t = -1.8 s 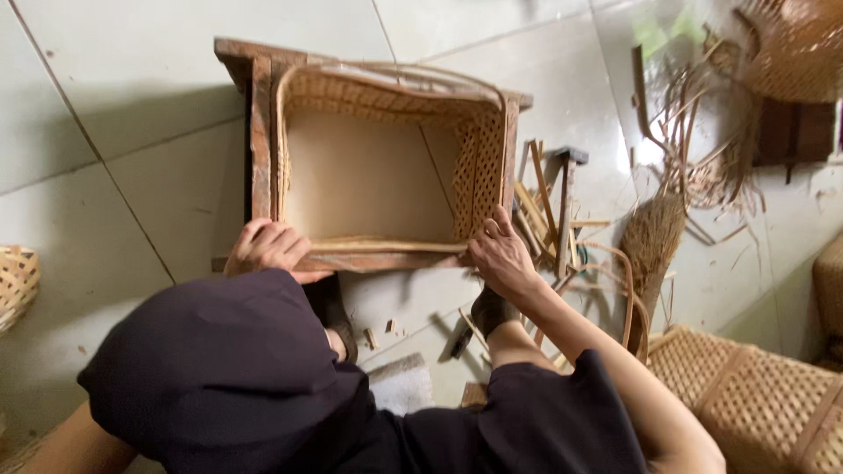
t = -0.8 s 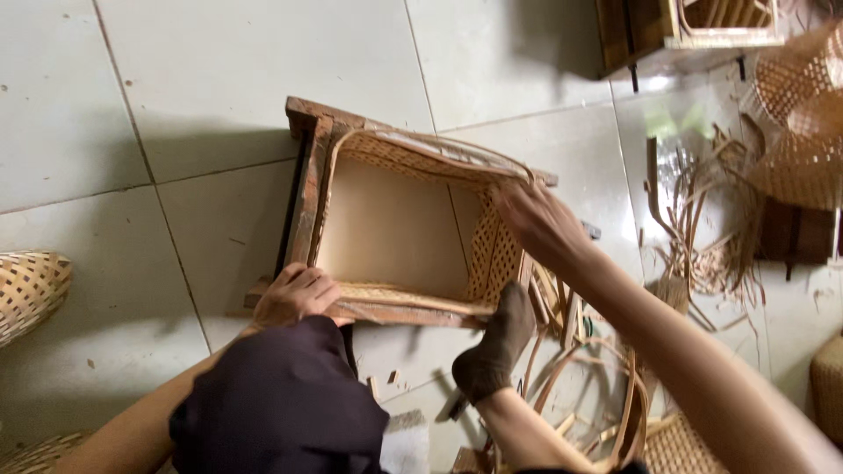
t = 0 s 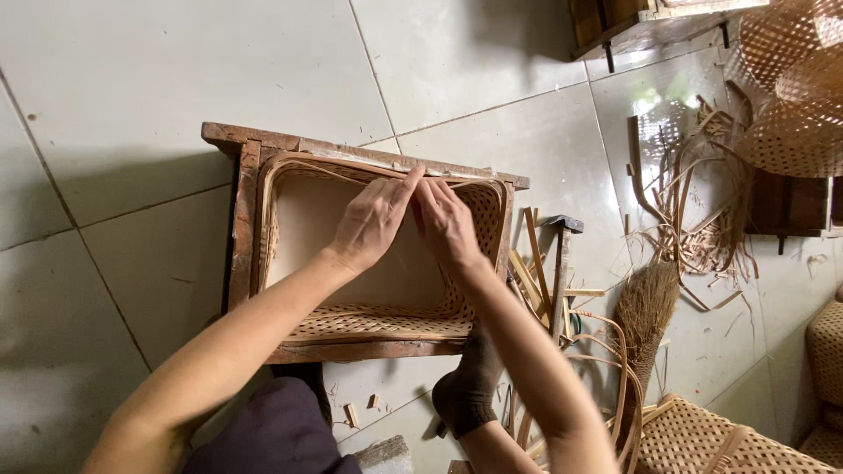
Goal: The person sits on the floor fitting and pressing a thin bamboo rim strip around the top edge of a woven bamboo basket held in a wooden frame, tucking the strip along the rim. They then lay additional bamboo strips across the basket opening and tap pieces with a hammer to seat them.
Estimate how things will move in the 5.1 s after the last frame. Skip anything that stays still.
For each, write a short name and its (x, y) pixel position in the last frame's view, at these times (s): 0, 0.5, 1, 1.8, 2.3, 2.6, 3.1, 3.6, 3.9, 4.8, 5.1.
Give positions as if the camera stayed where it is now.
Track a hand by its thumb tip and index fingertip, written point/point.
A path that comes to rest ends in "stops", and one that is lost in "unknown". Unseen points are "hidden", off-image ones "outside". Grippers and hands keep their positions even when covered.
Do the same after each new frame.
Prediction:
thin bamboo rim loop: (389, 182) (391, 176) (387, 197) (379, 223) (383, 221) (377, 205) (383, 203) (389, 207) stops
left hand: (402, 190)/(427, 148) (413, 180)/(429, 166) (417, 190)/(418, 202) (407, 225)/(401, 237) (411, 217)/(404, 230) (408, 203)/(405, 211) (416, 206)/(408, 203) (344, 176)/(325, 150) (270, 184)/(246, 164) (281, 183)/(245, 165) (392, 207)/(394, 147)
right hand: (417, 204)/(421, 189) (497, 261)/(507, 251) (499, 256)/(504, 243) (501, 251)/(506, 247) (489, 204)/(502, 203) (494, 209)/(502, 203) (494, 208)/(505, 210) (494, 203)/(507, 206) (403, 220)/(401, 195) (373, 199)/(379, 204) (409, 216)/(406, 195)

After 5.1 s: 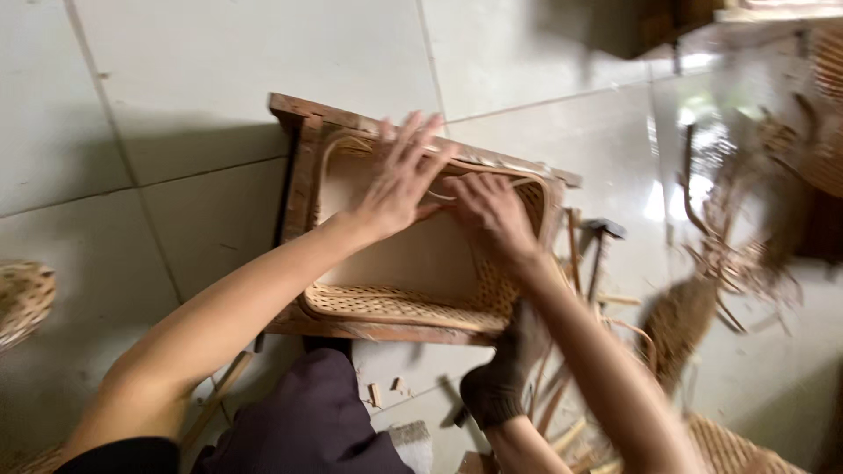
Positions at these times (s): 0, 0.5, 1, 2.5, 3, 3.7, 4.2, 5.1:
woven bamboo basket in wooden frame: (419, 234) (415, 230) (417, 232) (411, 238) (411, 238) (419, 241) (423, 238) (401, 241)
thin bamboo rim loop: (439, 196) (437, 183) (434, 193) (427, 202) (429, 200) (426, 199) (428, 182) (426, 190)
left hand: (440, 197)/(451, 135) (479, 208)/(475, 129) (474, 206)/(454, 138) (393, 334)/(397, 317) (443, 243)/(446, 185) (458, 214)/(437, 150) (468, 195)/(438, 154) (421, 324)/(424, 310)
right hand: (455, 207)/(455, 185) (559, 374)/(553, 339) (450, 343)/(457, 329) (419, 332)/(412, 319) (389, 328)/(394, 315) (377, 326)/(388, 317) (376, 308)/(387, 303) (499, 342)/(492, 339)

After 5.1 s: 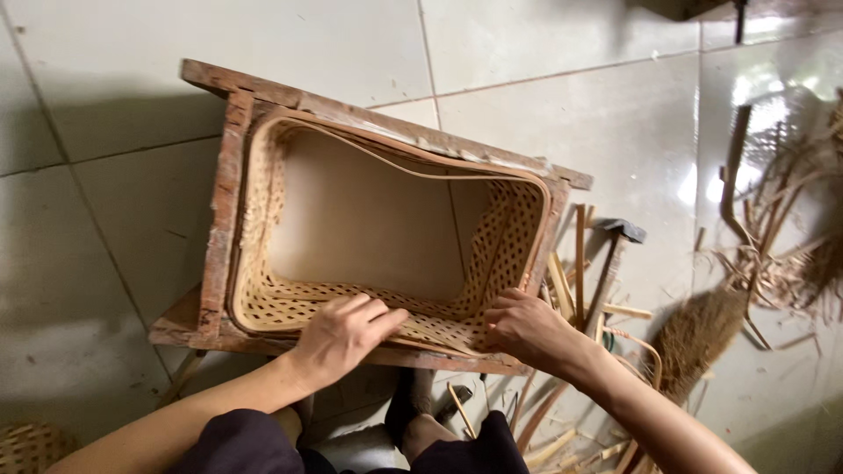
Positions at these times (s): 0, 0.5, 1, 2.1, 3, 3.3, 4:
left hand: (395, 329)/(400, 313) (393, 352)/(405, 300) (390, 333)/(409, 296) (392, 323)/(403, 308) (469, 187)/(447, 116) (458, 184)/(431, 133) (397, 355)/(423, 296)
right hand: (484, 352)/(478, 347) (479, 329)/(477, 324) (244, 182)/(284, 193) (265, 199)/(269, 198) (248, 204)/(253, 198) (267, 196)/(260, 185) (536, 299)/(535, 285)

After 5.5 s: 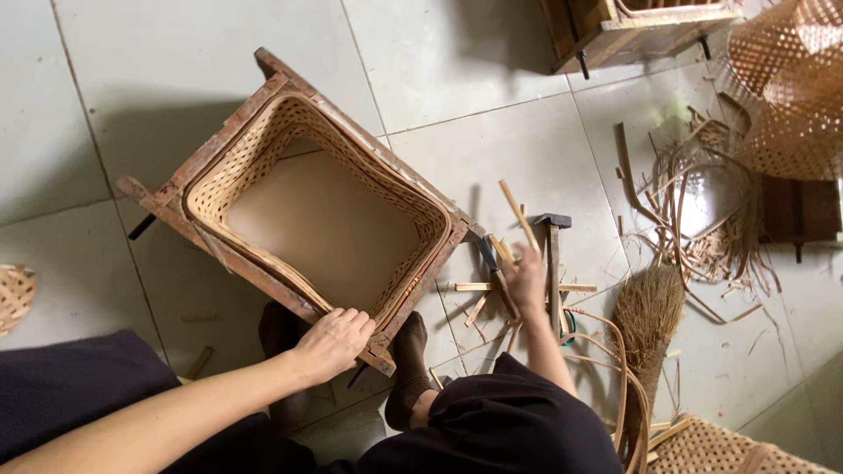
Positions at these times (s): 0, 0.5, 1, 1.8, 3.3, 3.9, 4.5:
woven bamboo basket in wooden frame: (314, 213) (314, 213) (318, 215) (319, 217) (331, 215) (329, 224) (335, 222)
knife with long wooden handle: (501, 279) (501, 279) (475, 393) (426, 371) (389, 324) (336, 104) (295, 68)
left hand: (353, 363)/(363, 335) (424, 242)/(420, 237) (460, 271)/(452, 240) (460, 280)/(440, 234) (337, 138)/(345, 129) (235, 167)/(234, 154) (236, 177)/(224, 165)
right hand: (500, 256)/(509, 240) (527, 257)/(524, 228) (476, 350)/(483, 345) (430, 312)/(428, 316) (391, 275)/(383, 274) (293, 131)/(275, 122) (267, 140)/(287, 131)

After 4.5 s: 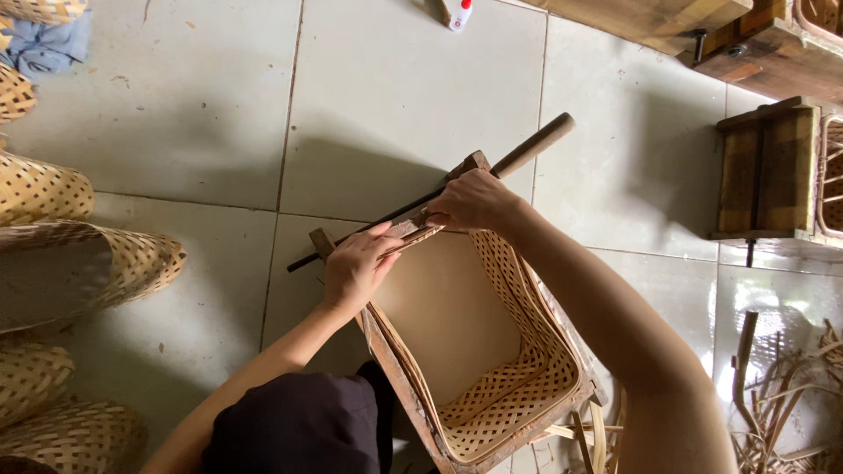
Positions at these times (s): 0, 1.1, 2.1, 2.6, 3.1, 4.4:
knife with long wooden handle: (490, 176) (479, 200) (445, 171) (620, 275) hidden hidden
left hand: (394, 254)/(390, 242) (394, 254)/(386, 254) (390, 258)/(378, 254) (375, 218)/(379, 214) (399, 267)/(410, 256) (393, 216)/(404, 230)
right hand: (429, 221)/(446, 215) (429, 228)/(431, 223) (401, 240)/(418, 232) (590, 258)/(596, 267) (529, 415)/(513, 421) (414, 199)/(404, 213)

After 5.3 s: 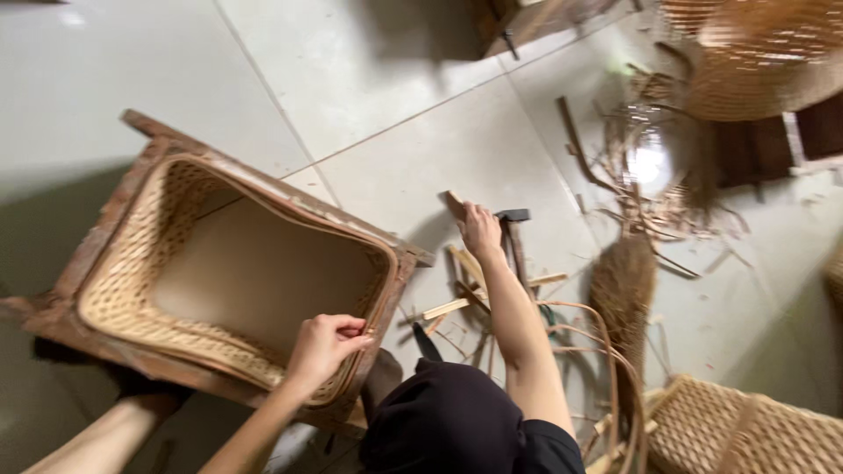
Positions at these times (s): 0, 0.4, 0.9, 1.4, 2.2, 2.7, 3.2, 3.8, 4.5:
woven bamboo basket in wooden frame: (237, 274) (256, 260) (223, 271) stops
thin bamboo rim loop: (283, 211) (295, 192) (263, 192) stops
long flat bamboo brace strip: (472, 230) (482, 161) (325, 155) (282, 175) (254, 199) (250, 220) stops
flat bamboo brace strip: hidden hidden hidden hidden hidden (486, 288) (545, 263) (287, 163) (257, 218)
left hand: (367, 338)/(360, 324) (384, 309)/(377, 297) (396, 240)/(393, 219) (375, 239)/(378, 235) (347, 215)/(344, 226) (364, 351)/(354, 336) (350, 374)/(339, 361) (378, 315)/(346, 265) (358, 295)/(350, 277)
right hand: (454, 216)/(461, 195) (467, 122)/(462, 106) (281, 100)/(287, 112) (242, 151)/(248, 137) (242, 197)/(218, 154) (500, 261)/(504, 249) (550, 244)/(561, 243) (269, 133)/(275, 152) (196, 204)/(207, 194)

